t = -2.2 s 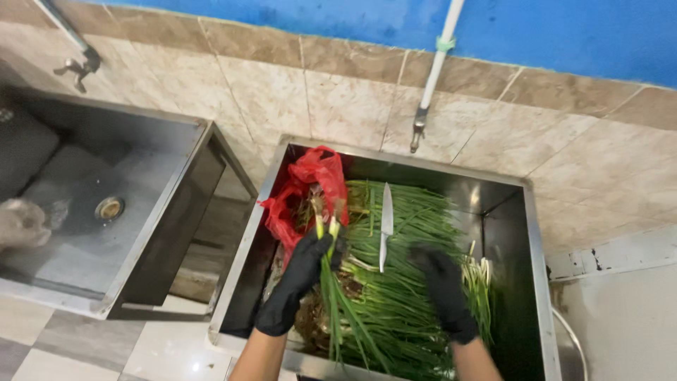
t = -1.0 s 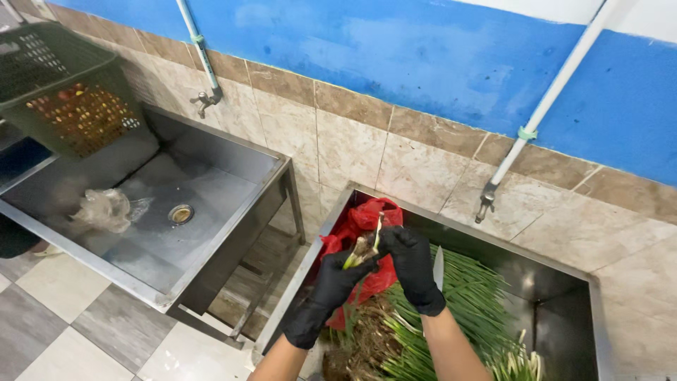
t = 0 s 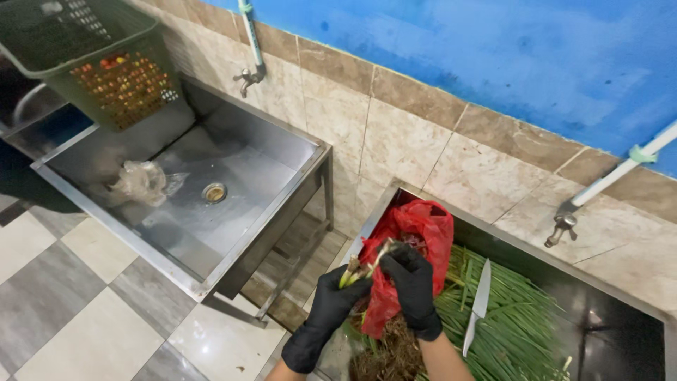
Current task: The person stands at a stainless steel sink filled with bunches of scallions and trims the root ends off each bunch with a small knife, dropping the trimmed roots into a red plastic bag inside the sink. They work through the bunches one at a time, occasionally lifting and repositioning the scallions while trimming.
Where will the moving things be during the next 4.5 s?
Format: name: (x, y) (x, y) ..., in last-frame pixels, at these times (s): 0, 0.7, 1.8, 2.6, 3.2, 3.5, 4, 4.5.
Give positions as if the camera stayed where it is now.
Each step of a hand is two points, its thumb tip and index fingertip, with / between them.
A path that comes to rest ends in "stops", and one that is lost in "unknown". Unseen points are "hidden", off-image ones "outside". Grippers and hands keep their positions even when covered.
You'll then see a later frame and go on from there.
thin scallion: (370, 271) (354, 265) (361, 275) outside hidden hidden hidden hidden
forked scallion: (353, 278) (340, 279) (342, 282) (419, 299) (444, 317) (438, 295) (397, 268) (369, 269)
thick scallion: (344, 282) (330, 284) (336, 285) (413, 301) (436, 324) (392, 306) (367, 281) (349, 267)
left hand: (367, 282)/(366, 281) (351, 284)/(350, 285) (357, 281)/(360, 285) (419, 286)/(433, 282) (443, 304)/(453, 286) (399, 280)/(407, 264) (394, 279)/(396, 274) (365, 260)/(367, 262)
right hand: (387, 256)/(386, 254) (406, 251)/(413, 236) (402, 246)/(410, 236) outside (453, 328)/(447, 317) (447, 304)/(438, 297) (408, 286)/(403, 277) (376, 267)/(376, 254)

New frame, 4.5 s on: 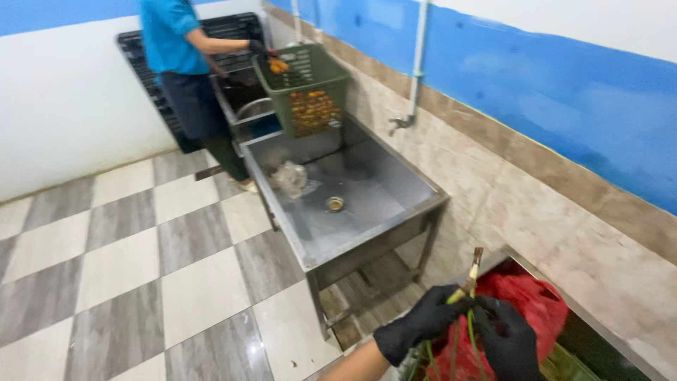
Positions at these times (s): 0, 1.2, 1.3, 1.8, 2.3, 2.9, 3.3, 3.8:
forked scallion: (470, 312) (461, 317) (460, 318) (474, 331) (456, 333) (449, 333) (519, 357) outside
thick scallion: (451, 301) (433, 320) (432, 321) (445, 330) (444, 326) (437, 320) (445, 349) (467, 371)
left hand: (469, 300)/(469, 304) (454, 321)/(453, 333) (453, 322)/(451, 335) (463, 335)/(465, 348) (465, 332)/(471, 339) (458, 319)/(466, 329) (472, 323)/(471, 330) (486, 333)/(496, 340)
right hand: (478, 313)/(481, 302) (542, 322)/(536, 318) (541, 320)/(534, 315) (499, 320)/(495, 322) (547, 317)/(545, 318) (495, 304)/(492, 294) (555, 345)/(532, 333) outside

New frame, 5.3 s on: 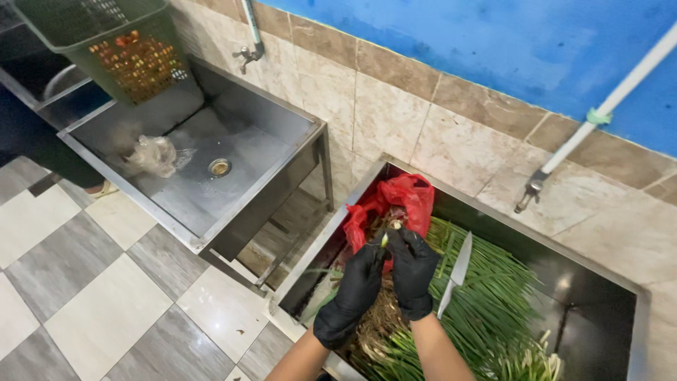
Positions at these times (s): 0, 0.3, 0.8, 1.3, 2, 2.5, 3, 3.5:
thick scallion: (379, 252) (369, 245) (332, 238) (357, 226) (359, 221) (318, 225) (359, 230) (432, 263)
left hand: (380, 256)/(383, 253) (364, 246)/(370, 249) (323, 215)/(337, 214) (352, 206)/(358, 197) (348, 230)/(352, 228) (315, 230)/(322, 231) (350, 197)/(353, 199) (430, 239)/(424, 233)
right hand: (394, 236)/(394, 234) (390, 215)/(385, 219) (389, 208)/(394, 205) (352, 239)/(364, 229) (422, 204)/(410, 203) (402, 202)/(391, 199) (414, 250)/(377, 249) (448, 314)/(452, 299)

